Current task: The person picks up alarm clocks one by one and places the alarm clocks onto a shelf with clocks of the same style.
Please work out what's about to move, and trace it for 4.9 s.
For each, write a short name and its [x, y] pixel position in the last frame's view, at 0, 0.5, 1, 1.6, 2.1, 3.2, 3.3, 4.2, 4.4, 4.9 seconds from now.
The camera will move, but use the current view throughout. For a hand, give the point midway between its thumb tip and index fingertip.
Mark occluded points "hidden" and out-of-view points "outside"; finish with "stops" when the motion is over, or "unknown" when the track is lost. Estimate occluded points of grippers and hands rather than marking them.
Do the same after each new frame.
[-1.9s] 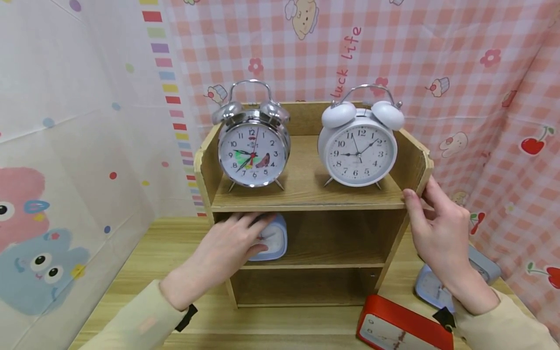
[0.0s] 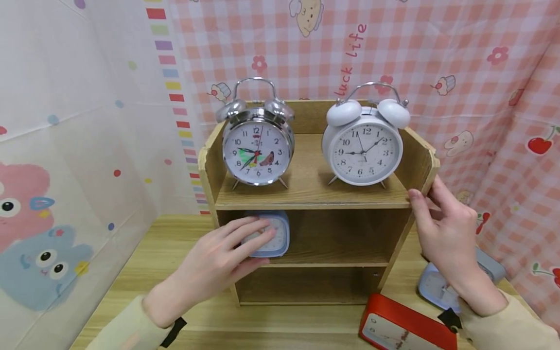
lavender square alarm clock: [443, 289] [443, 289] [443, 289] [443, 289] [443, 286] [387, 266] [374, 257] [346, 233] stops
left hand: [273, 242] [218, 214] [201, 168] [211, 161] stops
right hand: [405, 179] [412, 184] [423, 209] [424, 259] [437, 269] [393, 265] [377, 257] [338, 224] [341, 222] [342, 218]

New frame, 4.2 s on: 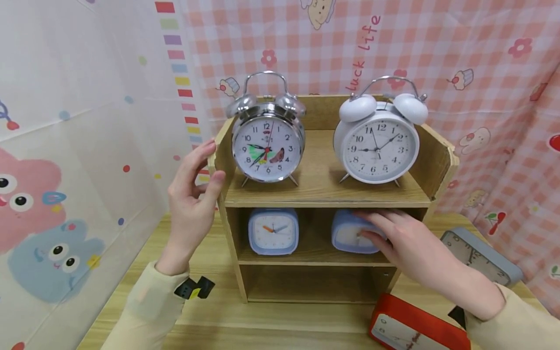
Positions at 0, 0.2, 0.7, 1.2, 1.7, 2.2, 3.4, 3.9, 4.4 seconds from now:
red rectangular alarm clock: [418, 330] [418, 330] [418, 330] [418, 330] [418, 330] [413, 329] [292, 286] [288, 281] [287, 280]
right hand: [348, 223] [352, 221] [353, 217] [374, 277] [405, 314] [407, 316] [293, 280] [294, 276] [293, 271]

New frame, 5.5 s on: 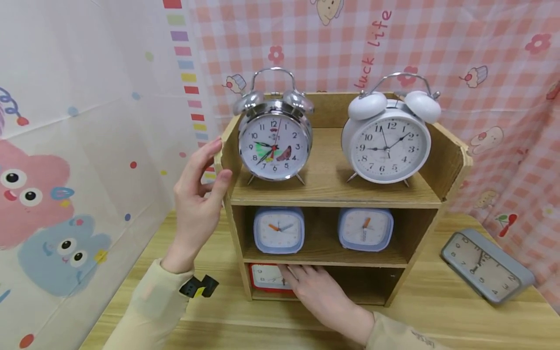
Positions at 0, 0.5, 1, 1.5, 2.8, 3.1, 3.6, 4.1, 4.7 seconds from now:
gray rectangular alarm clock: [486, 266] [486, 266] [486, 266] [486, 266] [468, 292] [438, 312] [371, 324] [352, 298] [351, 289]
right hand: [285, 269] [299, 304] [375, 271] [458, 233] [452, 277] [424, 302] [367, 316] [351, 287] [350, 280]

